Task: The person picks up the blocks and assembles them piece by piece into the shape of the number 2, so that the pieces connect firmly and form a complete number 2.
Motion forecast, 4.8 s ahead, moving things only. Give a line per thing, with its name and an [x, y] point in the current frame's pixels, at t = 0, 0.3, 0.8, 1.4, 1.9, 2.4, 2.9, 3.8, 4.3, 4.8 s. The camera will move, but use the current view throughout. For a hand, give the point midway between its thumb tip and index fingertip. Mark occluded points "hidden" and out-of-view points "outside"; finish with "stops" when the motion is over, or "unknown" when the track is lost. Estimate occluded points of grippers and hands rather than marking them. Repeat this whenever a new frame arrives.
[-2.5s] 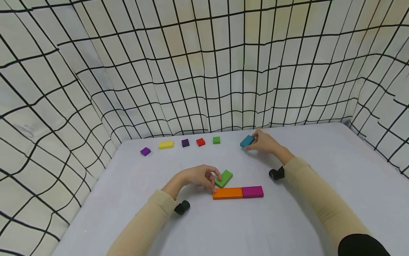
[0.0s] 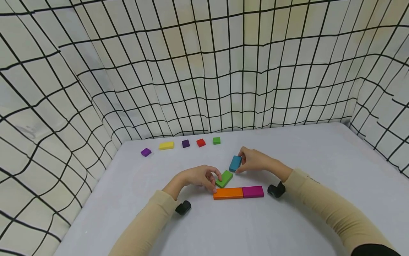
right hand: [229, 164] [229, 165] [228, 166] [227, 165] [228, 165] [228, 166] [228, 166] [230, 164] [233, 152] [231, 141]

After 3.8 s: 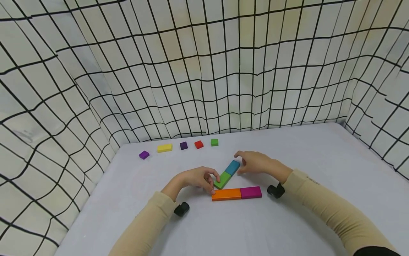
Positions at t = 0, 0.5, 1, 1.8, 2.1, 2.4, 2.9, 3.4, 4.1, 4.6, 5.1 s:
small green square block: [214, 142] [214, 142] [214, 142] [214, 142] [214, 142] [214, 142] [215, 145] [217, 146] [224, 146] [228, 146] [232, 146]
right hand: [228, 165] [231, 153] [229, 143] [218, 139] [212, 143] [209, 143] [209, 146] [211, 145] [218, 146] [222, 146] [226, 146]

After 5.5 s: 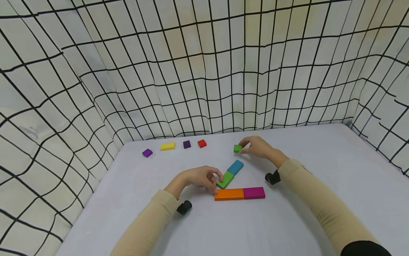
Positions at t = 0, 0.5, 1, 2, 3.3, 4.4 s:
small green square block: [238, 149] [240, 151] [242, 154] [242, 157] stops
right hand: [231, 149] [233, 151] [237, 154] [236, 156] stops

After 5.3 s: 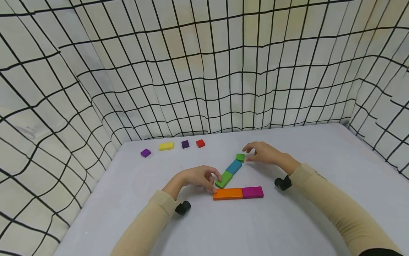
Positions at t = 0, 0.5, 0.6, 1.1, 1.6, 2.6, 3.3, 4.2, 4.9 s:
small red square block: [201, 144] [201, 144] [201, 144] [201, 144] [201, 144] [201, 143] [201, 141] [210, 140] [220, 140]
left hand: [211, 186] [200, 167] [197, 163] [191, 153] [190, 146] [191, 144] [190, 143] [200, 141] [210, 141]
right hand: [236, 156] [237, 160] [237, 162] [233, 176] [230, 180] stops

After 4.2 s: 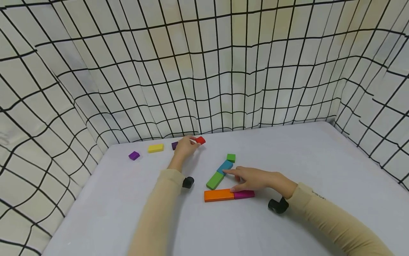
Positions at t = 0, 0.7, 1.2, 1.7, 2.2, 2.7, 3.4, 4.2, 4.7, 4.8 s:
small red square block: [201, 141] [211, 140] [218, 142] [224, 144] [229, 145] [229, 147] [230, 149] stops
left hand: [190, 142] [200, 142] [208, 143] [213, 145] [218, 146] [218, 149] stops

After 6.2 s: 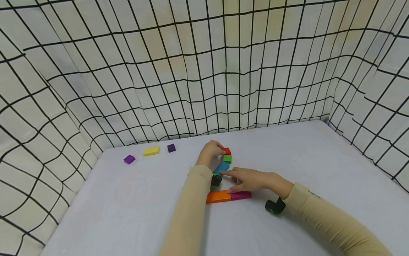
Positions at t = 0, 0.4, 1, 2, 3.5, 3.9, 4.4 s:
left hand: [216, 151] [216, 152] [214, 148] [193, 139] [162, 146] [164, 148] [164, 150]

